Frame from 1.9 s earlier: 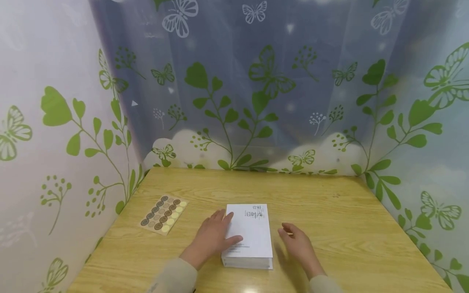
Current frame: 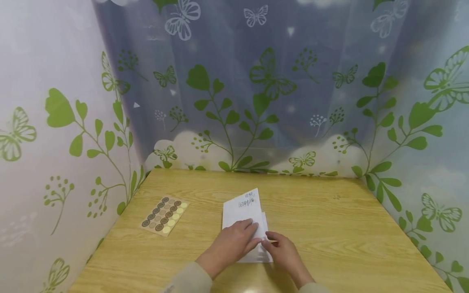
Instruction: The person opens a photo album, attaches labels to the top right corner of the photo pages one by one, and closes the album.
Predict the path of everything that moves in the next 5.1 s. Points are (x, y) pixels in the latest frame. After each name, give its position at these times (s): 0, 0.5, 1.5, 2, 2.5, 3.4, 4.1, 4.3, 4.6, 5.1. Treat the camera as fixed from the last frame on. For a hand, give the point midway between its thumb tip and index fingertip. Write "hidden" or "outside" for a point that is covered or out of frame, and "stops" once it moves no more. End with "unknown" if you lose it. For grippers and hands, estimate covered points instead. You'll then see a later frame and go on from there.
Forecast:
white photo album: (248, 229) (246, 230) (237, 230) (229, 229) (223, 229) stops
left hand: (257, 228) (248, 219) (212, 214) (194, 217) (180, 228) (232, 231) (238, 234) (239, 236) (237, 237) (231, 230)

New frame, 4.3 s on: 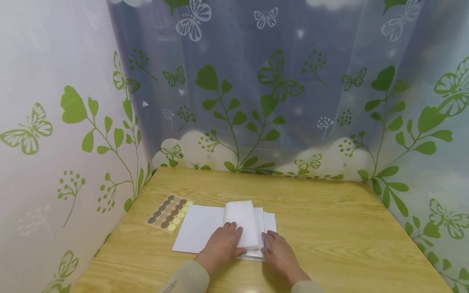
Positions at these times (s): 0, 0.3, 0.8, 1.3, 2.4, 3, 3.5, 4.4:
left hand: (243, 236) (241, 237) (236, 230) (223, 222) (189, 230) (220, 228) (244, 239) (242, 232)

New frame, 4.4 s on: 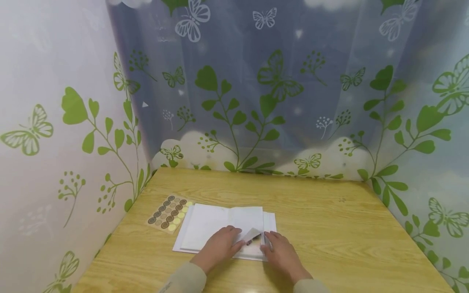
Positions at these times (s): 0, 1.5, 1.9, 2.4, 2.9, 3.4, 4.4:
white photo album: (227, 228) (229, 229) (228, 231) (227, 231) (228, 231) (234, 232) (244, 239)
left hand: (242, 232) (230, 213) (222, 213) (206, 220) (193, 225) (202, 230) (215, 243)

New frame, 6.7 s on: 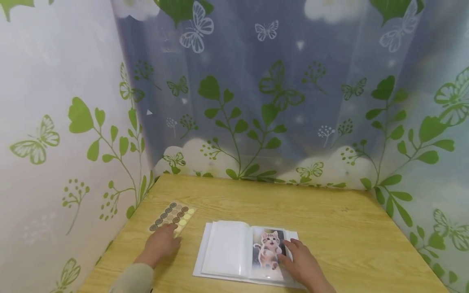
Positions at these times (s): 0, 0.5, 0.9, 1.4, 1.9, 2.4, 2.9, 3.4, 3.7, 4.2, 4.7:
sheet of round stickers: (174, 216) (174, 216) (174, 216) (176, 216) (176, 215) (180, 215) (190, 209) (220, 206) (233, 206) (256, 210) (265, 215)
left hand: (181, 228) (172, 219) (168, 218) (173, 225) (172, 223) (174, 222) (184, 213) (212, 209) (225, 209) (248, 215) (253, 218)

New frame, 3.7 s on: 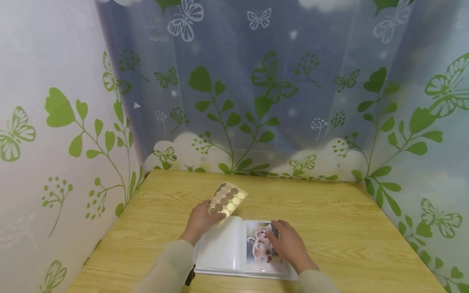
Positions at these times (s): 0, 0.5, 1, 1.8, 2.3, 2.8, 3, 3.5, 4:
sheet of round stickers: (226, 201) (250, 205) (259, 210) (267, 209) (263, 207) (261, 208) (261, 208) (252, 218) (252, 215)
left hand: (219, 205) (241, 210) (247, 212) (239, 213) (242, 214) (240, 211) (240, 210) (240, 214) (243, 218)
right hand: (268, 222) (261, 214) (261, 220) (270, 217) (267, 215) (267, 220) (266, 221) (271, 219) (252, 220)

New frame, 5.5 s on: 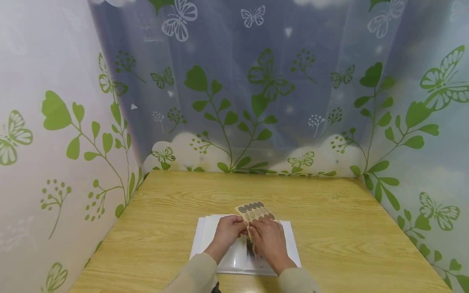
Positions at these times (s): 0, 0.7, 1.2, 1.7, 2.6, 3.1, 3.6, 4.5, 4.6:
sheet of round stickers: (254, 213) (257, 214) (258, 214) (258, 214) (251, 207) (241, 201) stops
round brown sticker label: (248, 225) (249, 225) (251, 226) (252, 226) (269, 221) (272, 223) stops
left hand: (247, 220) (248, 221) (248, 221) (248, 220) (237, 202) (227, 191) (228, 195) (252, 227) (253, 232)
right hand: (250, 222) (249, 223) (252, 223) (255, 221) (272, 217) (275, 218) stops

